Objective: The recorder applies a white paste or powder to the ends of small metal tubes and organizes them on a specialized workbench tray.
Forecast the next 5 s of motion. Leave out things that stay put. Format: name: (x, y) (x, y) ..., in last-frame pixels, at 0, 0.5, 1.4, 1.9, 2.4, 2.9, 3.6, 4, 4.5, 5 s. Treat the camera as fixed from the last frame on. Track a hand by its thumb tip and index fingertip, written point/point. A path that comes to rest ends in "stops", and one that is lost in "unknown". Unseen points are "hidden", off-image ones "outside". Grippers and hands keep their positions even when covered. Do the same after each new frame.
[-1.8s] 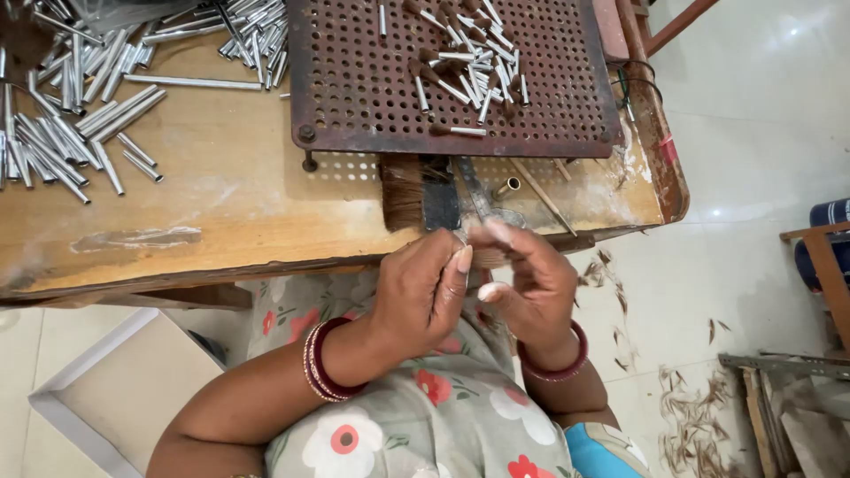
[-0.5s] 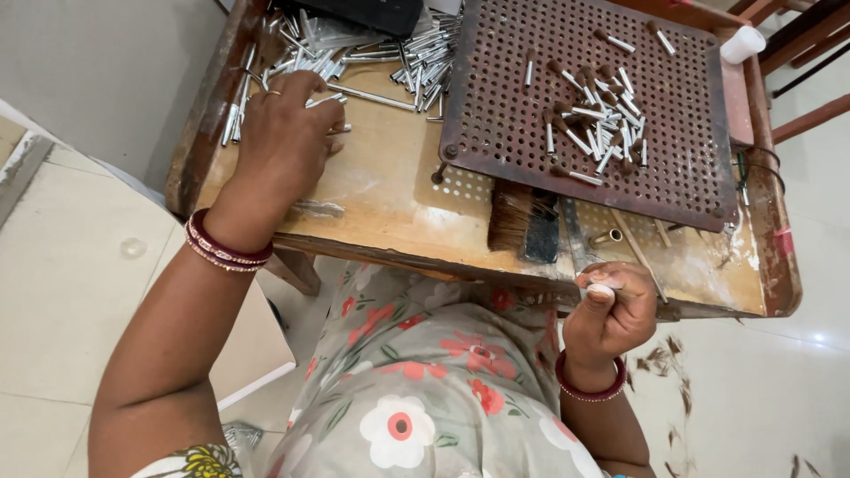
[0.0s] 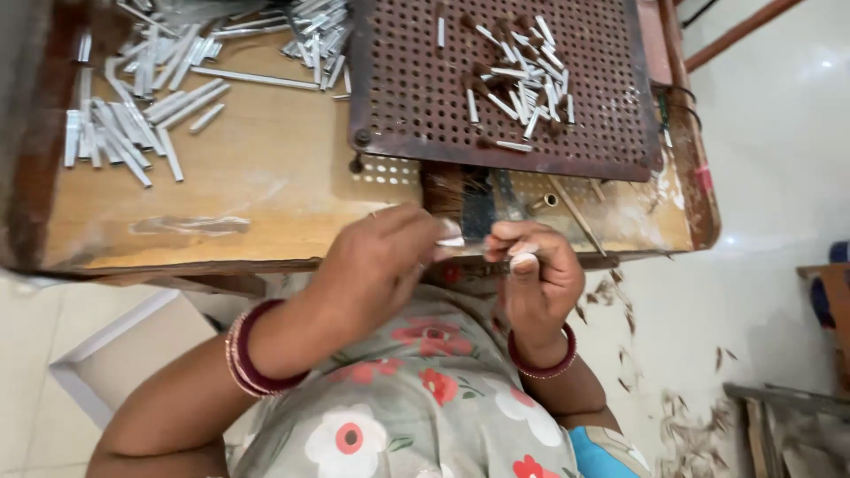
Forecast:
short silver metal tube: (450, 242) (502, 265) (487, 273) (496, 279) (449, 220) (431, 226) (461, 254) (503, 289) (493, 298) (489, 304)
thin wooden stick: (579, 218) (579, 218) (579, 218) (579, 218) (580, 198) (502, 270) (594, 217) (601, 219) stops
tuft of brown bristles: hidden (507, 270) (503, 278) hidden hidden hidden (445, 232) (480, 274) hidden hidden
left hand: (430, 254)/(439, 236) (472, 272)/(481, 254) (474, 281)/(474, 262) (474, 286)/(485, 275) (442, 231)/(434, 225) (432, 231)/(438, 226) (459, 254)/(464, 254) (491, 291)/(476, 274) (466, 269)/(466, 272) (489, 300)/(489, 292)
right hand: (523, 261)/(521, 249) (529, 276)/(521, 261) (499, 289)/(512, 266) (512, 324)/(536, 264) (588, 213)/(595, 214) (528, 290)/(541, 282) (606, 243)/(611, 230) (497, 301)/(502, 279) (492, 316)/(504, 299) (484, 314)/(499, 306)

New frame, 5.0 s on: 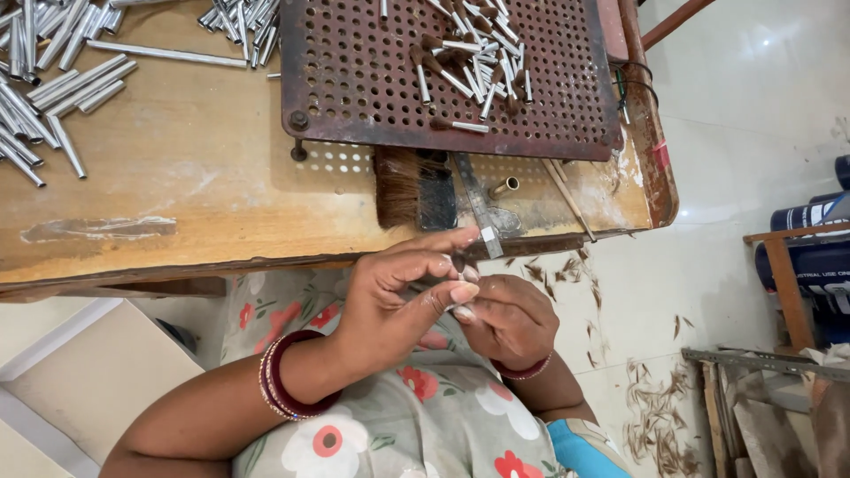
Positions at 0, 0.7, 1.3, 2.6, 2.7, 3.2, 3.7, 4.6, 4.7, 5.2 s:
short silver metal tube: (458, 295) (525, 286) (511, 284) hidden hidden hidden hidden hidden hidden hidden
tuft of brown bristles: hidden hidden hidden hidden hidden (402, 205) (430, 225) (495, 272) (498, 270) (509, 243)
left hand: (460, 290)/(461, 281) (476, 317)/(471, 296) (469, 310)/(459, 296) (372, 223)/(360, 188) (385, 233)/(378, 192) (387, 220)/(382, 201) (436, 245)/(423, 249) (485, 268)/(472, 276) (488, 267)/(470, 275) (507, 200)/(534, 143)
right hand: (458, 304)/(472, 295) (526, 293)/(535, 285) (515, 291)/(516, 279) (403, 211)/(410, 206) (406, 205)/(416, 209) (413, 202)/(420, 197) (451, 252)/(466, 245) (483, 285)/(487, 256) (492, 279)/(497, 263) (542, 186)/(538, 185)

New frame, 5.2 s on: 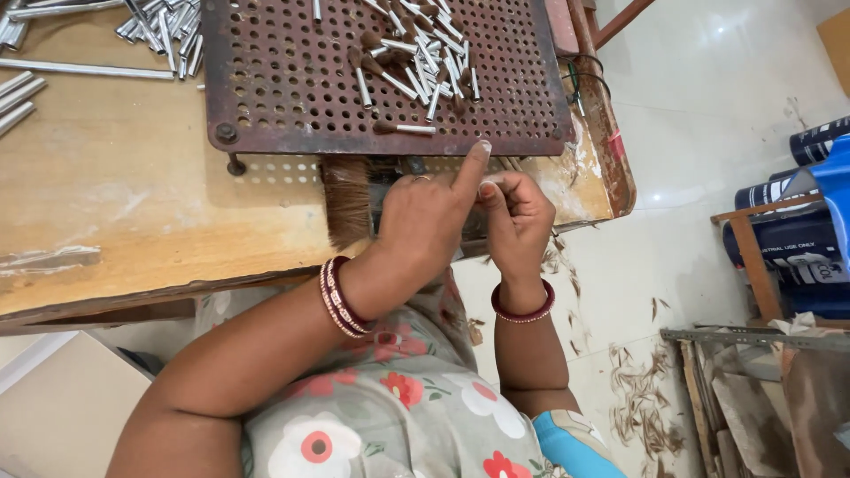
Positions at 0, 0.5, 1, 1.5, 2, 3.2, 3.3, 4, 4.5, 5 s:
short silver metal tube: (13, 118) (13, 118) (13, 118) (13, 118) (13, 118) (13, 118) (13, 118) (13, 118) (238, 213) (422, 290)
small brass cup: (453, 194) (453, 194) (453, 194) (472, 190) (469, 189) stops
tuft of brown bristles: (456, 248) (466, 221) (474, 196) (476, 186) (473, 186) (457, 248) (458, 249) hidden hidden hidden
left hand: (457, 202)/(476, 143) (454, 220)/(477, 154) (368, 191)/(354, 175) (287, 177)/(266, 177) (286, 181)/(266, 182) (443, 239)/(436, 254) (441, 239)/(432, 257) (183, 118)/(161, 113) (70, 128)/(62, 115) (414, 298)/(415, 283)
right hand: (490, 185)/(487, 185) (470, 211)/(476, 197) (460, 218)/(489, 170) (447, 202)/(466, 192) (446, 201)/(469, 196) (485, 244)/(481, 239) (480, 256)/(476, 244) (490, 253)/(494, 236) (475, 250)/(483, 230) (458, 257)/(454, 245)

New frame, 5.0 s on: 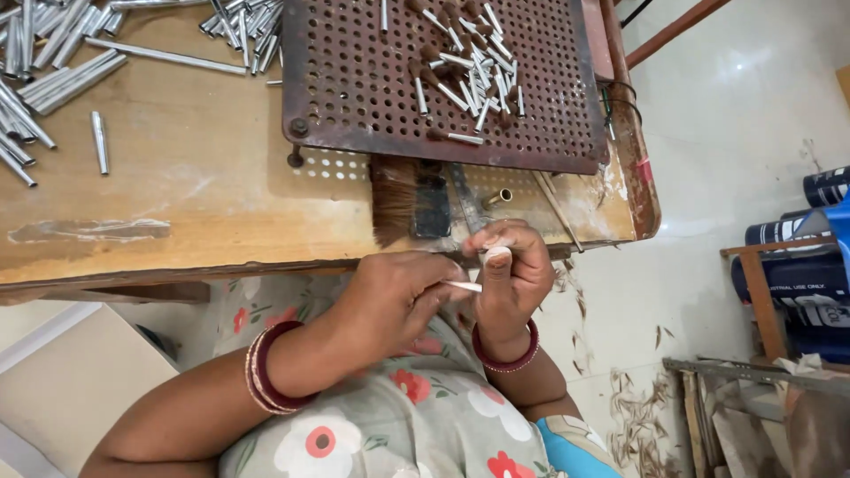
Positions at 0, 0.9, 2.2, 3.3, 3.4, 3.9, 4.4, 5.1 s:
short silver metal tube: (461, 284) (463, 266) (420, 236) (446, 245) (404, 215) (408, 222) (411, 227) (472, 286)
thin wooden stick: (558, 211) (558, 211) (558, 211) (559, 274) (509, 258) (464, 260) (547, 207) (570, 196)
tuft of brown bristles: hidden (477, 266) hidden hidden hidden hidden (392, 216) hidden
left hand: (451, 291)/(454, 278) (439, 265)/(444, 248) (426, 250)/(424, 244) (452, 270)/(449, 255) (406, 227)/(408, 218) (407, 227)/(406, 225) (416, 231)/(414, 233) (453, 273)/(457, 262)
right hand: (502, 255)/(496, 245) (471, 277)/(483, 261) (503, 234)/(512, 222) (578, 272)/(560, 245) (514, 268)/(514, 245) (471, 265)/(483, 253) (549, 224)/(551, 213) (470, 297)/(479, 275)

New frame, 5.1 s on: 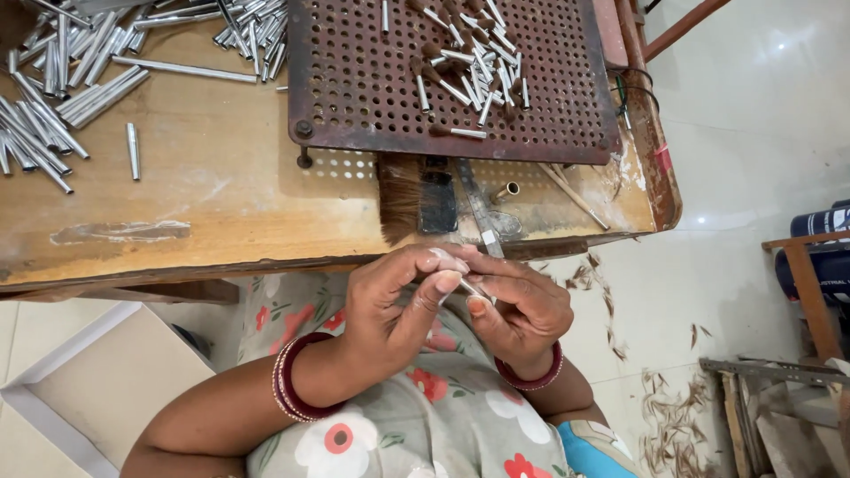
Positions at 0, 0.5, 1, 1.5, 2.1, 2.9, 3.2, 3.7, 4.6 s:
short silver metal tube: (471, 288) (458, 293) (464, 287) (509, 286) (521, 286) (484, 277) hidden hidden hidden
tuft of brown bristles: hidden hidden (458, 268) (507, 266) (512, 267) (479, 260) hidden hidden hidden
left hand: (451, 276)/(456, 264) (436, 260)/(435, 271) (464, 301)/(465, 296) (475, 309)/(471, 278) (472, 314)/(480, 288) (477, 282)/(471, 275) (388, 205)/(379, 188) (413, 222)/(400, 143) (405, 227)/(404, 156)
right hand: (471, 299)/(480, 277) (463, 309)/(474, 291) (464, 302)/(474, 294) (506, 305)/(523, 290) (525, 293)/(528, 286) (487, 298)/(491, 283) (509, 109)/(529, 85) (453, 222)/(464, 203) (477, 239)/(483, 237)

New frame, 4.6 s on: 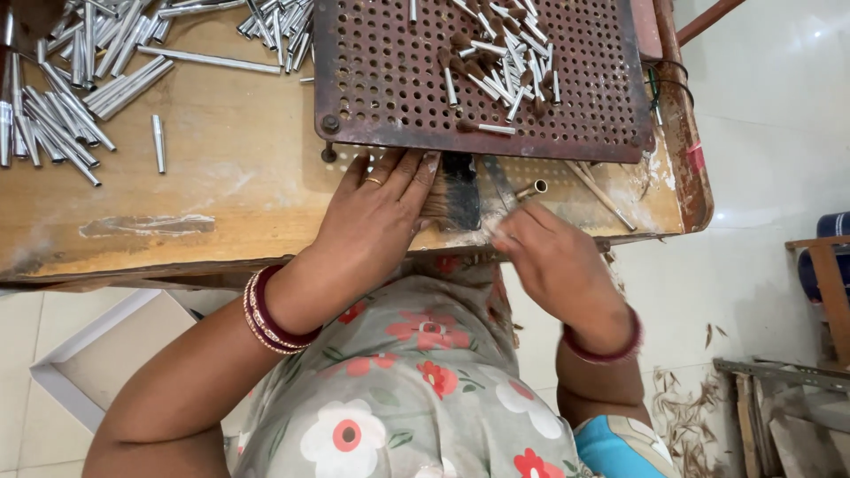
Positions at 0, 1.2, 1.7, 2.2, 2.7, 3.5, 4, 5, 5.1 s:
small brass cup: (534, 189) (534, 189) (534, 189) (534, 189) (534, 189) (534, 189) (534, 189) (550, 187) (552, 192)
small steel ruler: (503, 190) hidden (521, 209) stops
tuft of brown bristles: hidden hidden (420, 212) (467, 228) (495, 253) (528, 213) (545, 191) (551, 184) (553, 189)
left hand: (427, 224)/(429, 152) (375, 202)/(374, 170) (414, 226)/(411, 202) (428, 222)/(416, 201) (490, 256)/(477, 259) (531, 201)/(559, 152) (508, 198)/(507, 168) (385, 173)/(367, 171) (380, 173)/(356, 165)
right hand: (501, 239)/(507, 237) (432, 218)/(435, 207) (432, 211)/(437, 209) (481, 235)/(489, 221) (490, 261)/(497, 246) (564, 188)/(562, 190) (515, 250)/(565, 179) (524, 192)/(543, 195) (524, 193)/(548, 194)

